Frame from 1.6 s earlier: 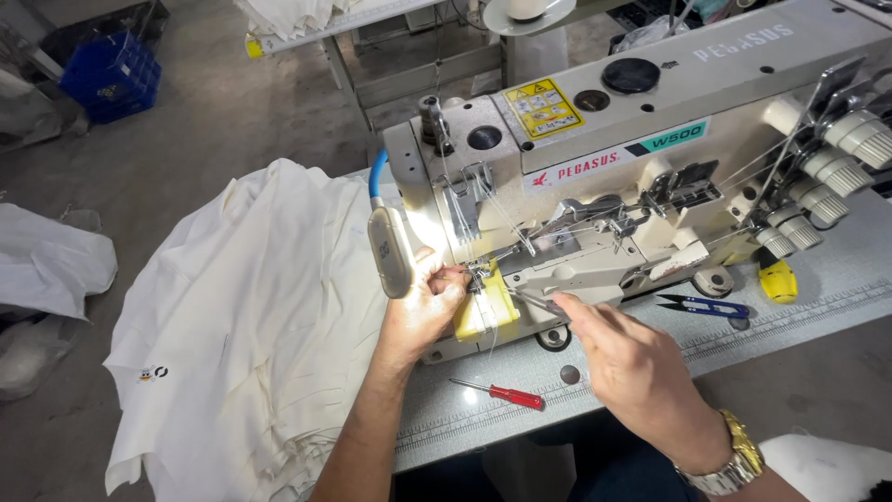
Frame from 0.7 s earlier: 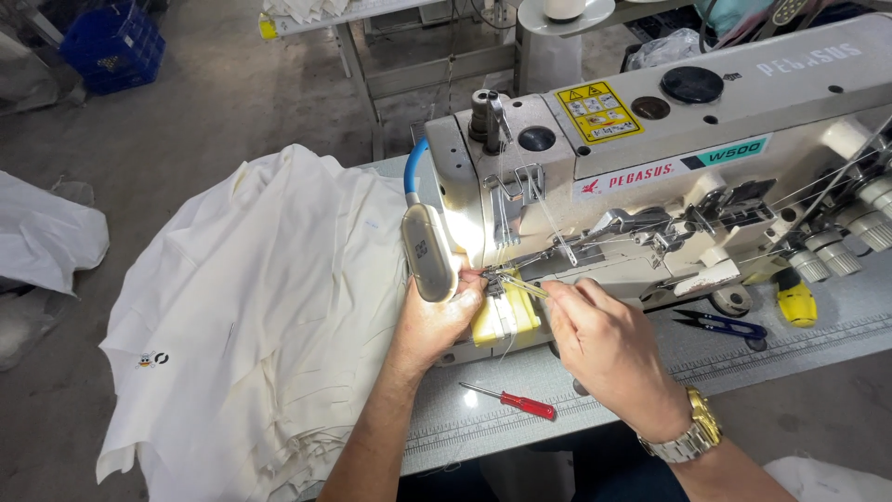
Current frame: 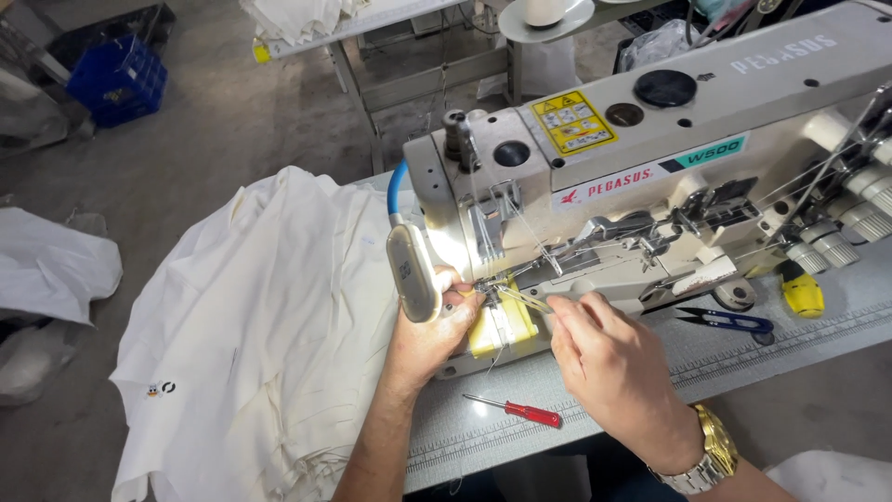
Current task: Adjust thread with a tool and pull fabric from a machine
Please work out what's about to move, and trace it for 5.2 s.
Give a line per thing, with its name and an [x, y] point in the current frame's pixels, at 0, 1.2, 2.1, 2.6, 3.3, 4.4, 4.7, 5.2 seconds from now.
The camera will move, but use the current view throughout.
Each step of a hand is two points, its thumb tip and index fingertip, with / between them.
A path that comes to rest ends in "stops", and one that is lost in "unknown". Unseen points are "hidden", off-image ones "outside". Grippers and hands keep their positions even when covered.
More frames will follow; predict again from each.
metal tweezers: [531, 301] [536, 301] [518, 290] hidden hidden [550, 301] [570, 315] hidden
left hand: [477, 297]/[465, 300] [480, 290]/[478, 301] [482, 284]/[476, 273] [455, 285]/[471, 289] [456, 277]/[452, 292] [437, 283]/[433, 261] [462, 284]/[469, 301] [480, 290]/[493, 287]
right hand: [556, 323]/[551, 300] [554, 318]/[551, 307] [525, 307]/[522, 293] [511, 296]/[513, 301] [502, 292]/[508, 299] [598, 321]/[600, 310] [603, 323]/[596, 328] [523, 307]/[521, 313]

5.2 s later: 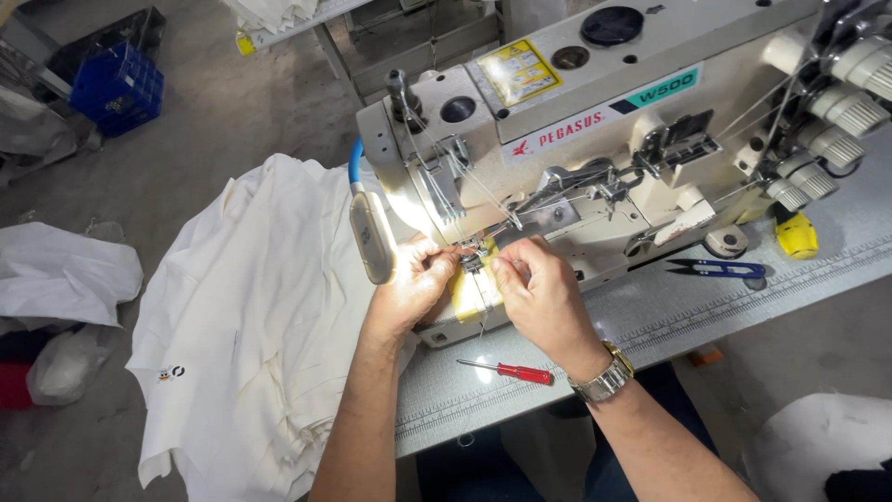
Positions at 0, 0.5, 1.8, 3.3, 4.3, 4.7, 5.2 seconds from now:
red-handled screwdriver: [511, 371] [511, 371] [511, 371] [579, 325] [488, 288] [489, 285] [476, 293]
left hand: [457, 253]/[469, 250] [465, 257]/[470, 257] [463, 254]/[455, 251] [477, 265]/[456, 255] [478, 274]/[480, 260] [478, 272]/[481, 258] [471, 267]/[474, 259]
right hand: [496, 266]/[496, 273] [505, 262]/[512, 267] [537, 290]/[524, 290] [592, 353]/[582, 316] [501, 314]/[495, 277] [500, 308]/[495, 272] [465, 308]/[477, 288]

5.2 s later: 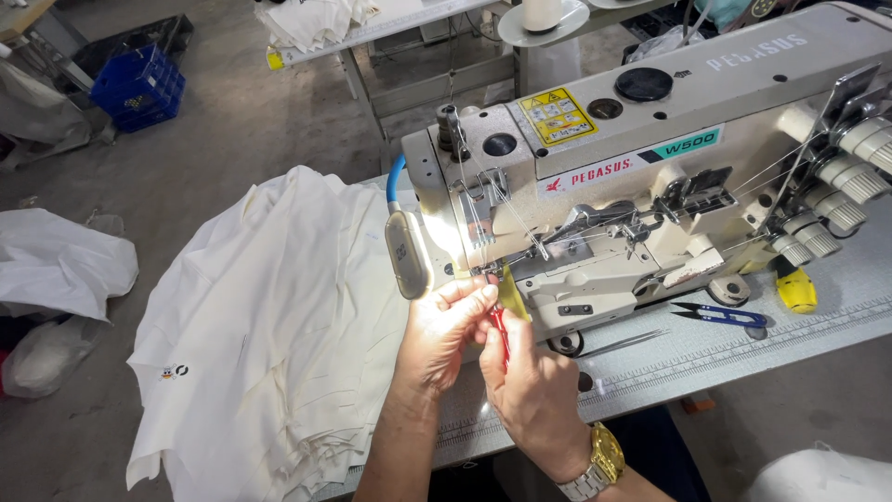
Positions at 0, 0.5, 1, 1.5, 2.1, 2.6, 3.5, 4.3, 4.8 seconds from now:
red-handled screwdriver: [498, 318] [492, 315] [493, 328] [489, 324] [482, 316] [475, 297] [493, 316] [493, 297] [488, 317]
left hand: [494, 292]/[496, 285] [496, 291]/[500, 290] [493, 293]/[499, 281] [490, 296]/[493, 283] [477, 275]/[454, 304] [474, 278]/[461, 303] [485, 292]/[487, 298] stops
right hand: [489, 332]/[501, 313] [503, 320]/[495, 301] [480, 336]/[499, 326] [475, 337]/[504, 299] [495, 331]/[493, 311] [486, 312]/[489, 296] [494, 319]/[494, 295] [498, 312]/[494, 286] [506, 364]/[497, 345]

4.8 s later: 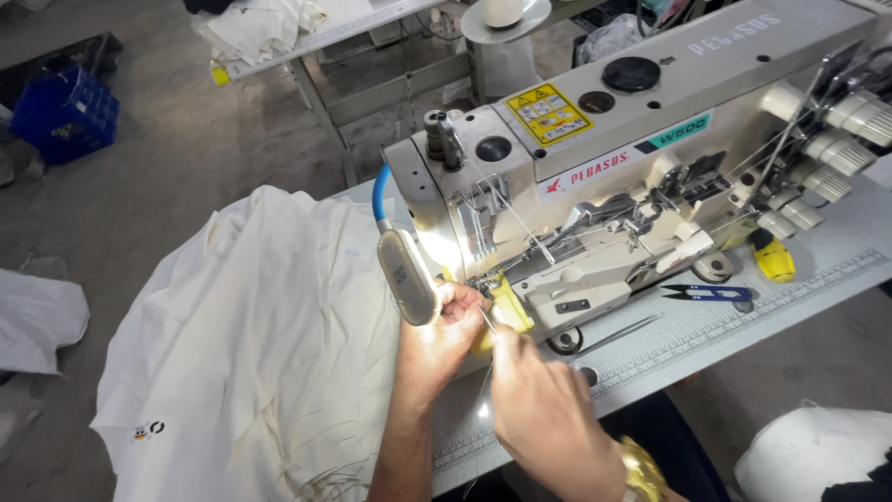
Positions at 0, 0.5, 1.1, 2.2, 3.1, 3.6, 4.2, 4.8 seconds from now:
red-handled screwdriver: [491, 326] [535, 292] [565, 345] hidden [555, 329] [537, 325] [531, 324] [527, 337]
white thread: hidden hidden hidden hidden [482, 323] [466, 328] [458, 323] [449, 318]
left hand: [482, 304]/[482, 307] [506, 391]/[509, 392] [231, 377]/[236, 370] [414, 359]/[406, 345] [452, 321]/[446, 309] [449, 311]/[448, 310] [425, 319]/[432, 315] [408, 320]/[408, 315]
right hand: [512, 372]/[500, 353] [498, 314]/[480, 308] [531, 359]/[516, 364] [490, 323]/[496, 319] [507, 325]/[487, 334] [477, 332]/[473, 335] [477, 328]/[460, 332] [471, 344]/[447, 309]

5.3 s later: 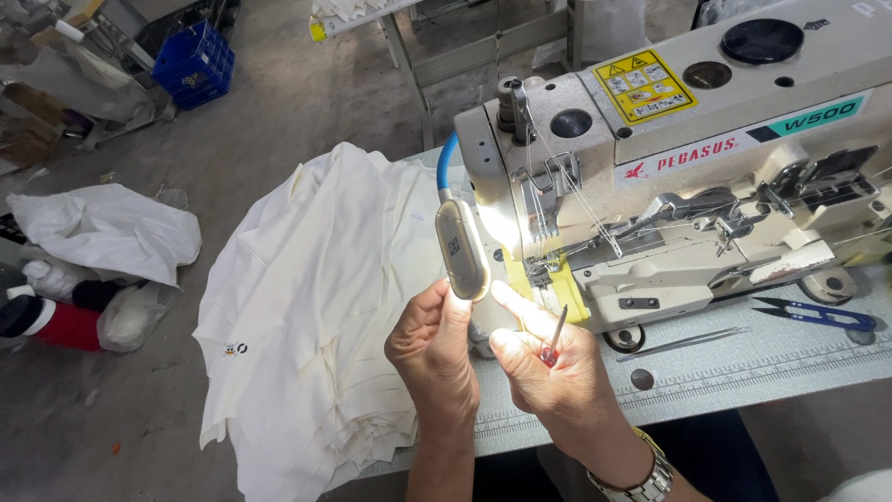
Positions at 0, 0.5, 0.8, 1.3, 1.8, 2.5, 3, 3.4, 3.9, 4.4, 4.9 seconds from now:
red-handled screwdriver: [553, 343] [565, 345] [566, 346] [631, 367] [670, 378] [697, 379] [702, 383] [701, 385] [698, 385] [709, 392] [837, 422]
white thread: [495, 291] [497, 292] [497, 293] [546, 308] [594, 321] [600, 319] [605, 325] [605, 326] [603, 328] [609, 331] [756, 423]
left hand: [462, 294]/[452, 280] [460, 291]/[465, 280] [461, 292]/[468, 279] [461, 284]/[465, 272] [482, 284]/[485, 277] [518, 264]/[509, 267] [526, 260]/[497, 286] [526, 260]/[494, 288] [533, 263]/[535, 261] [530, 263]/[522, 282] [528, 270]/[504, 284]
right hand: [496, 339]/[499, 283] [506, 339]/[495, 284] [507, 338]/[496, 286] [569, 357]/[547, 327] [609, 364]/[581, 341] [634, 364]/[603, 350] [639, 368]/[608, 355] [638, 372]/[608, 359] [634, 373]/[605, 360] [647, 378]/[620, 366] [771, 403]/[744, 396]

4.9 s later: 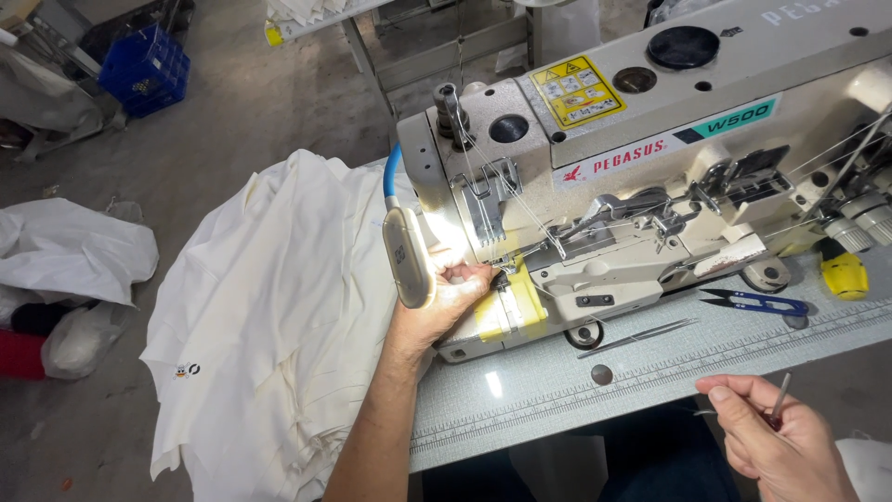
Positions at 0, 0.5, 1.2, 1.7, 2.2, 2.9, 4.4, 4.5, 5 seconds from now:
red-handled screwdriver: [776, 406] [837, 427] [865, 426] [730, 414] [689, 423] [589, 381] [733, 364] [724, 366] [516, 315]
white thread: [704, 411] [751, 391] hidden hidden [562, 345] [555, 337] hidden hidden hidden
left hand: [485, 275]/[461, 290] [491, 275]/[492, 273] [493, 269]/[486, 282] [494, 272]/[440, 290] [496, 271]/[441, 287] [495, 267]/[481, 281] [497, 270]/[474, 286] [493, 270]/[480, 260] [490, 270]/[453, 268]
right hand: [719, 392]/[695, 386] [779, 410]/[762, 404] [849, 438]/[867, 399] [717, 421]/[732, 387] [675, 431]/[685, 393] [554, 380]/[544, 366] [713, 376]/[726, 337] [707, 369]/[724, 326] [517, 326]/[512, 296]

